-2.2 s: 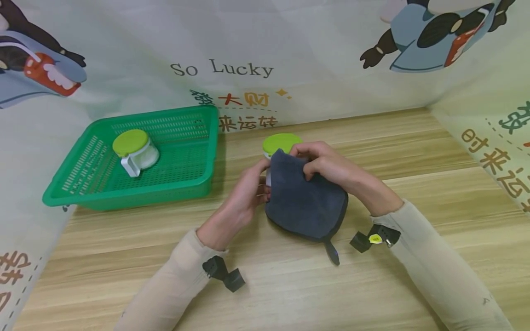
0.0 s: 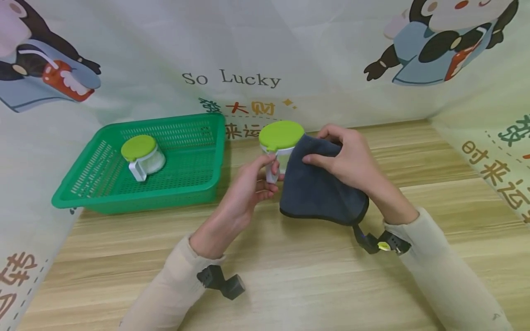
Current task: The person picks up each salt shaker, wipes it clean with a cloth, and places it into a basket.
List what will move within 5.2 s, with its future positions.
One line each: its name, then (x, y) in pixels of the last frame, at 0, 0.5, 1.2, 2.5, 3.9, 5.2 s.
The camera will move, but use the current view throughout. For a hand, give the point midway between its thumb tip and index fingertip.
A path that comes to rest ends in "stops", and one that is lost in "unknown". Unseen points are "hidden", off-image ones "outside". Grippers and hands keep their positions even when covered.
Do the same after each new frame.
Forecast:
salt shaker with green lid and white handle: (281, 146) (282, 144) (279, 141) (271, 138) (272, 141) (280, 153)
dark grey cloth: (320, 185) (316, 190) (322, 186) (302, 176) (308, 175) (314, 185)
left hand: (269, 165) (268, 163) (264, 161) (258, 159) (258, 162) (265, 168)

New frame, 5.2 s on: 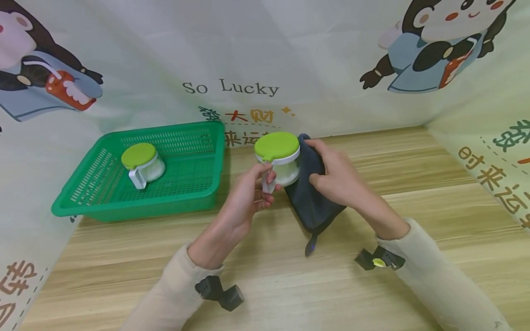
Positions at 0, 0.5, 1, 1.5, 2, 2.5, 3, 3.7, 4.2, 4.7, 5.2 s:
salt shaker with green lid and white handle: (279, 159) (279, 164) (279, 164) (278, 166) (278, 169) (278, 170) (280, 173) (280, 171) (283, 164) (279, 157) (295, 164)
dark grey cloth: (313, 190) (310, 193) (310, 194) (309, 195) (308, 198) (307, 200) (307, 203) (308, 202) (313, 198) (312, 192) (328, 189)
left hand: (263, 173) (265, 175) (265, 176) (266, 177) (267, 179) (267, 180) (270, 183) (270, 182) (269, 179) (265, 176) (261, 177)
right hand: (299, 158) (297, 161) (295, 161) (294, 163) (292, 165) (291, 166) (291, 168) (291, 167) (295, 160) (296, 154) (305, 146)

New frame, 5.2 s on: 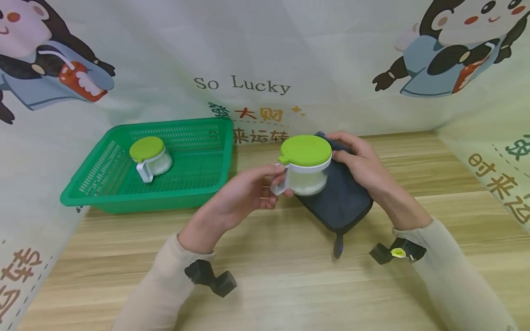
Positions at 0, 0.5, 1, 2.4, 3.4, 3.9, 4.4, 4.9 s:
salt shaker with green lid and white handle: (306, 165) (298, 158) (303, 162) (286, 156) (257, 156) (251, 154) (244, 150) (235, 145)
dark grey cloth: (337, 190) (338, 188) (345, 188) (324, 189) (317, 197) stops
left hand: (271, 176) (270, 173) (269, 175) (266, 167) (241, 167) (233, 164) (226, 161) (220, 157)
right hand: (315, 146) (317, 146) (319, 146) (308, 154) (301, 162) (304, 160) (302, 161) (301, 163)

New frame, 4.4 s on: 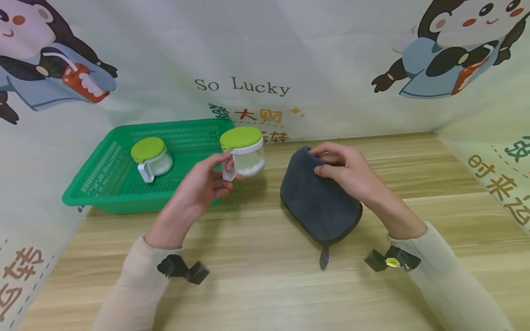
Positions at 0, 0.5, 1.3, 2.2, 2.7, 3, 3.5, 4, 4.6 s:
salt shaker with green lid and white handle: (243, 151) (235, 146) (229, 144) (234, 145) (237, 146) (239, 147) (235, 145) (224, 141) (215, 138)
dark grey cloth: (320, 197) (318, 199) (317, 201) (314, 208) (312, 213) stops
left hand: (226, 162) (220, 157) (216, 157) (220, 158) (222, 160) (222, 161) (218, 157) (209, 153) (205, 151)
right hand: (301, 162) (300, 164) (298, 166) (292, 174) (288, 179) stops

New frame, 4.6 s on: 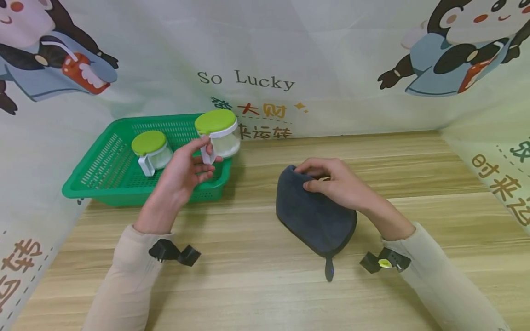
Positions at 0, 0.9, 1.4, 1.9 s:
salt shaker with green lid and white handle: (218, 133) (203, 133) (201, 137) (195, 148)
left hand: (208, 146) (201, 144) (196, 144) (192, 143)
right hand: (290, 178) (295, 173) stops

